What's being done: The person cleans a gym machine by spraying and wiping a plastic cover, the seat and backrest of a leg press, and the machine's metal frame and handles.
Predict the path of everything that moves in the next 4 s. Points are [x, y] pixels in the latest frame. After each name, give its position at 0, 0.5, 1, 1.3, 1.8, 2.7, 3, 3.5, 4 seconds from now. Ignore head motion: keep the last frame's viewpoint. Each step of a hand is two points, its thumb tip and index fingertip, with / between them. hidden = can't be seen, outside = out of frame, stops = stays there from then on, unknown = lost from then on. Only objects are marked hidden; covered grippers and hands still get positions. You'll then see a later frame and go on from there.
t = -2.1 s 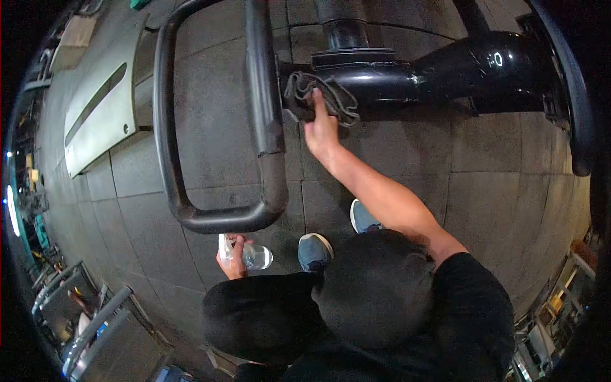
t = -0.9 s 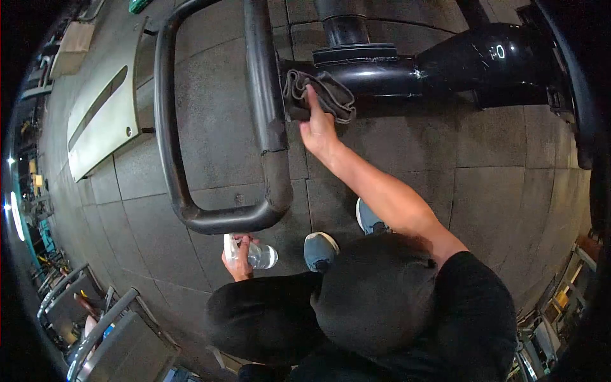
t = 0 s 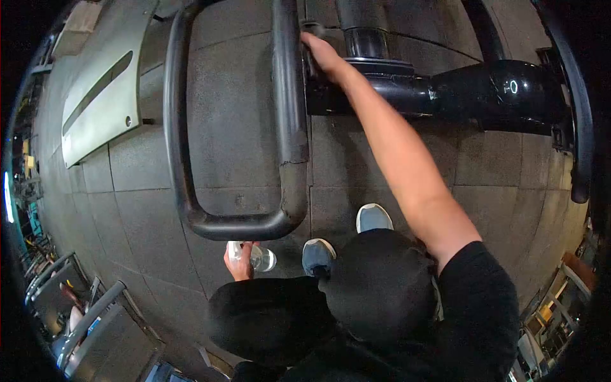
gray cleaning cloth: [311, 43] [333, 48] [341, 87] [275, 45] [347, 122] [410, 96] [410, 93] [411, 95] [419, 91]
clear spray bottle with white nozzle: [253, 257] [253, 258] [252, 255] [250, 255] [254, 255] [202, 284] [228, 238] [233, 192] [212, 157]
left hand: [247, 242]/[245, 237] [246, 243]/[247, 242] [244, 242]/[244, 239] [242, 241]/[241, 240] [246, 240]/[245, 238] [196, 265]/[195, 262] [252, 216]/[244, 207] [256, 154]/[236, 129] [231, 132]/[226, 114]
right hand: [297, 34]/[285, 43] [312, 56]/[312, 55] [321, 88]/[312, 75] [287, 23]/[275, 38] [335, 142]/[338, 111] [408, 94]/[411, 87] [404, 97]/[407, 87] [404, 98]/[408, 87] [417, 92]/[410, 83]

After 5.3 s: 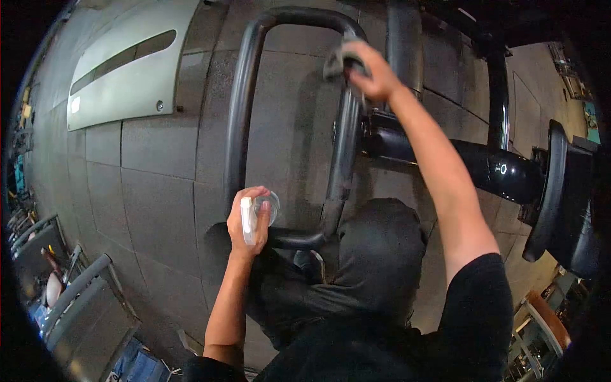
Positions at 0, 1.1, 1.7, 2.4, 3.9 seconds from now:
gray cleaning cloth: [344, 65] [333, 99] [344, 60] [358, 142] [349, 97]
right hand: [346, 77]/[343, 52] [336, 116]/[339, 94] [346, 62]/[345, 48] [369, 149]/[354, 138] [331, 104]/[364, 95]

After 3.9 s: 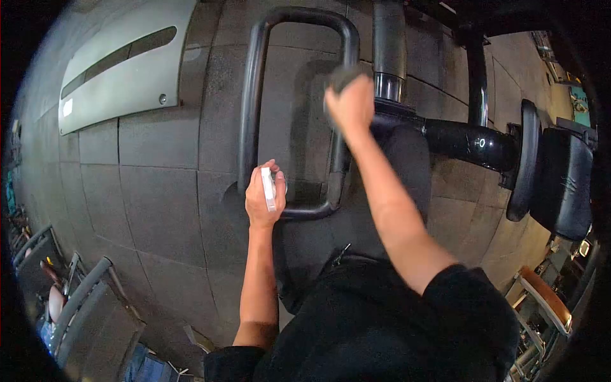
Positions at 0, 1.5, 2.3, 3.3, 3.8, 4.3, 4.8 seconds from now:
gray cleaning cloth: [344, 84] [342, 88] [340, 47] [341, 32] [338, 34] [290, 28] [343, 52]
clear spray bottle with white nozzle: [272, 187] [313, 76] [285, 161] [282, 189] stops
left hand: [276, 174]/[272, 162] [320, 50]/[312, 54] [290, 146]/[288, 141] [281, 177]/[280, 173] stops
right hand: [329, 90]/[357, 82] [329, 95]/[355, 86] [332, 46]/[356, 36] [333, 32]/[351, 31] [335, 32]/[345, 18] [278, 22]/[265, 19] [338, 52]/[347, 56]

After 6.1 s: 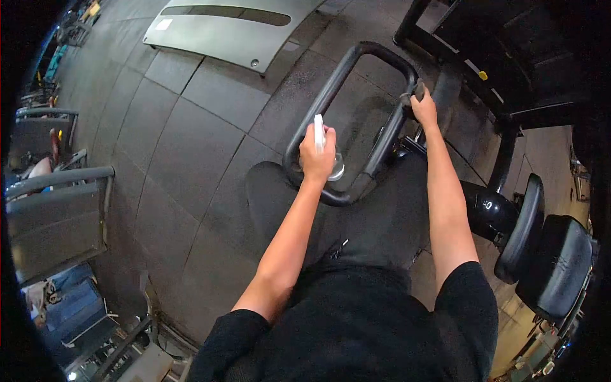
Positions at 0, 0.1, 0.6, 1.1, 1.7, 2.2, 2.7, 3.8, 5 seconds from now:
gray cleaning cloth: [414, 96] [412, 98] [410, 101] [403, 98] [296, 139] [338, 74] [302, 134] [299, 136] [324, 96]
clear spray bottle with white nozzle: [327, 151] [329, 155] [324, 158] [335, 141] [238, 229] [241, 219] [244, 220] [247, 211] [250, 200]
left hand: [329, 130]/[325, 130] [331, 128]/[328, 131] [328, 135]/[320, 142] [341, 122]/[338, 124] [232, 213]/[231, 206] [239, 210]/[238, 200] [245, 208]/[245, 198] [250, 200]/[249, 190] [254, 189]/[256, 181]
right hand: [411, 94]/[422, 83] [411, 98]/[422, 84] [408, 99]/[420, 86] [399, 99]/[410, 77] [286, 137]/[317, 131] [332, 69]/[354, 73] [293, 132]/[317, 129] [290, 134]/[313, 134] [323, 85]/[344, 87]

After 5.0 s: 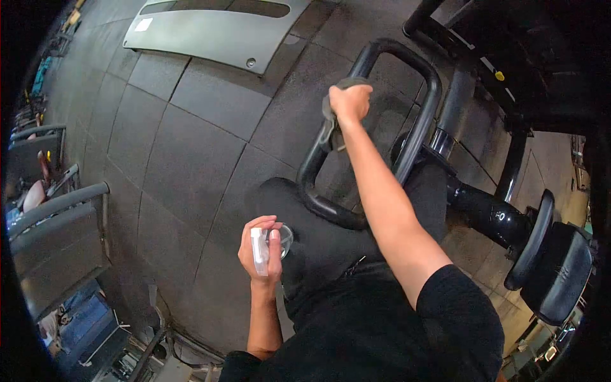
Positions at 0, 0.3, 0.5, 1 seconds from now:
gray cleaning cloth: [338, 103] [357, 70] [349, 77] [335, 105]
clear spray bottle with white nozzle: [271, 245] [276, 260] [273, 266] [274, 249]
left hand: [274, 232]/[275, 223] [277, 250]/[277, 241] [273, 258]/[272, 248] [272, 239]/[271, 230]
right hand: [337, 91]/[360, 92] [353, 47]/[376, 50] [345, 66]/[375, 65] [329, 97]/[359, 92]

